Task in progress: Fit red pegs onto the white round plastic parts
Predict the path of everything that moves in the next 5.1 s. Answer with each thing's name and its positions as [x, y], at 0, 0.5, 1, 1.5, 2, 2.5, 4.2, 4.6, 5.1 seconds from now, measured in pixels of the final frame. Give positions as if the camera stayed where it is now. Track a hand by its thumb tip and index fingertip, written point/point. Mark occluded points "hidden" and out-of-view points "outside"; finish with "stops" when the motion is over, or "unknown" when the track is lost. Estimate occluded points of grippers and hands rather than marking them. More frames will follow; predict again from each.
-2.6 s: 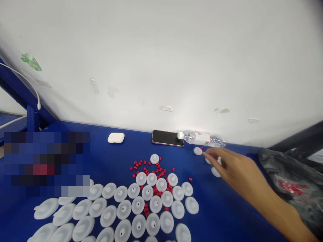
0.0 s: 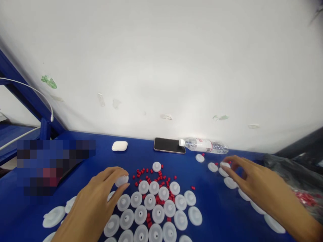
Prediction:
white round plastic part: [212, 167] [212, 167] [212, 167] [212, 167] [212, 167] [212, 167] [136, 159] [145, 148] [152, 159]
white round plastic part: [223, 172] [223, 172] [169, 160] [166, 159] [142, 157] [140, 156] hidden hidden hidden
white round plastic part: [122, 180] [130, 182] stops
left hand: [125, 180]/[127, 175] [130, 176]/[127, 170] [183, 168]/[181, 158] [176, 164]/[170, 166] [149, 166]/[149, 170] [140, 153]/[143, 157] [152, 141]/[149, 164] [152, 147]/[152, 149] [150, 154]/[152, 159]
right hand: [222, 167]/[224, 165] [231, 170]/[230, 168] [182, 157]/[182, 161] [168, 152]/[186, 166] [182, 150]/[196, 163] [201, 159]/[202, 162] [207, 136]/[230, 160] [177, 163]/[185, 168] [207, 153]/[217, 161]

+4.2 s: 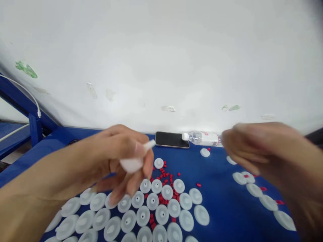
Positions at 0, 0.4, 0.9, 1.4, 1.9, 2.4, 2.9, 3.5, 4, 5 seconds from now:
white round plastic part: [205, 153] [205, 153] [205, 153] [184, 150] [177, 171] [141, 148] [132, 150] [130, 163] hidden hidden
white round plastic part: [133, 161] [145, 145] [154, 156] stops
white round plastic part: [231, 160] [231, 160] [231, 160] [231, 160] [231, 160] [231, 160] [231, 160] [233, 153] [185, 161] [153, 145]
left hand: [153, 142]/[149, 172] [153, 144]/[153, 146] [151, 151]/[153, 156] [165, 155]/[165, 144] [182, 176]/[182, 184] [152, 145]/[147, 155] [133, 144]/[132, 151] [126, 157]/[127, 160] [192, 171]/[183, 159] [160, 144]/[156, 152]
right hand: [227, 134]/[255, 165] [182, 161]/[190, 166] [214, 148]/[225, 156] [190, 146]/[206, 158] [184, 162]/[208, 180] [185, 160]/[202, 169] [249, 148]/[255, 157] [239, 148]/[245, 160] [192, 150]/[212, 168] [180, 156]/[195, 166]

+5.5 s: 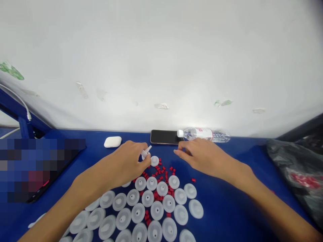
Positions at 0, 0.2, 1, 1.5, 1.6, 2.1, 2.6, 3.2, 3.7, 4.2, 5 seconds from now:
white round plastic part: [145, 153] [145, 152] [171, 152] [173, 156] stops
white round plastic part: [234, 172] [234, 172] [234, 172] [234, 172] [234, 172] [183, 196] [171, 197] [184, 185] [190, 166] stops
left hand: [150, 153]/[144, 160] [151, 152]/[148, 154] [163, 146]/[162, 127] [163, 144]/[165, 132] [165, 145]/[167, 133] [213, 218]/[195, 194] [186, 207]/[181, 220] [202, 206]/[188, 159] [179, 165]/[177, 168] [178, 164]/[176, 174] outside
right hand: [177, 150]/[183, 156] [174, 149]/[178, 154] [174, 150]/[178, 155] [233, 161]/[249, 174] [234, 164]/[246, 176] [194, 185]/[217, 209] [199, 178]/[211, 195] [194, 182]/[190, 187] [236, 158]/[241, 164] [238, 162]/[250, 175] [232, 194]/[240, 223]

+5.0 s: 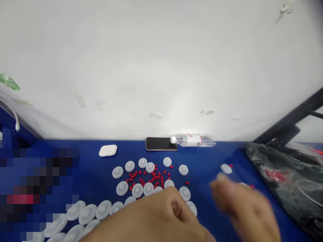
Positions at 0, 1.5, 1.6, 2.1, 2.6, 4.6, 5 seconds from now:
white round plastic part: [244, 186] [244, 186] [244, 186] [244, 186] hidden hidden [190, 224]
white round plastic part: [259, 202] [259, 202] [253, 202] [183, 197] [153, 192] [176, 162] [176, 162]
left hand: [195, 235]/outside [173, 166]/[169, 182] [173, 166]/[168, 182] [198, 211]/[185, 197] [168, 179]/[159, 205] [189, 195]/[182, 172] outside
right hand: [217, 187]/[227, 214] [260, 189]/[264, 195] [250, 193]/[254, 199] [188, 194]/[196, 198] [218, 172]/[231, 194] unknown

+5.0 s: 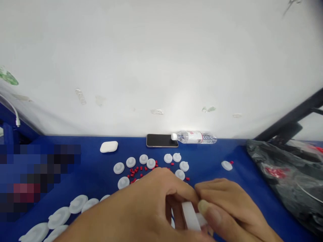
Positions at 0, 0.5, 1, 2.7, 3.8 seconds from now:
white round plastic part: [227, 165] [227, 165] [227, 165] [227, 165] [176, 199]
white round plastic part: [191, 216] [174, 196] [136, 131] [160, 159] [160, 159]
left hand: [214, 238]/[193, 241] [175, 224]/[162, 217] [149, 141]/[143, 153] [163, 147]/[162, 148] outside
right hand: [203, 205]/[206, 236] [179, 185]/[190, 217] [193, 153]/[197, 169] [224, 155]/[230, 165] [194, 210]/[196, 241]

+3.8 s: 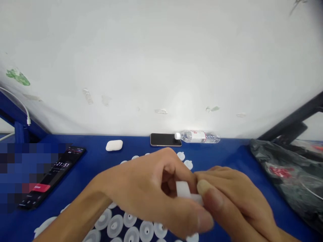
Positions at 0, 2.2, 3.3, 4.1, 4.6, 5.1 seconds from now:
white round plastic part: [186, 193] [123, 174] stops
left hand: [210, 236]/[187, 231] [91, 206]/[99, 181] [95, 151]/[105, 159] [100, 151]/[107, 164] [102, 152]/[108, 166] [88, 151]/[98, 160]
right hand: [208, 199]/[207, 232] [196, 171]/[188, 156] [201, 166]/[193, 158] [199, 169]/[192, 159] stops

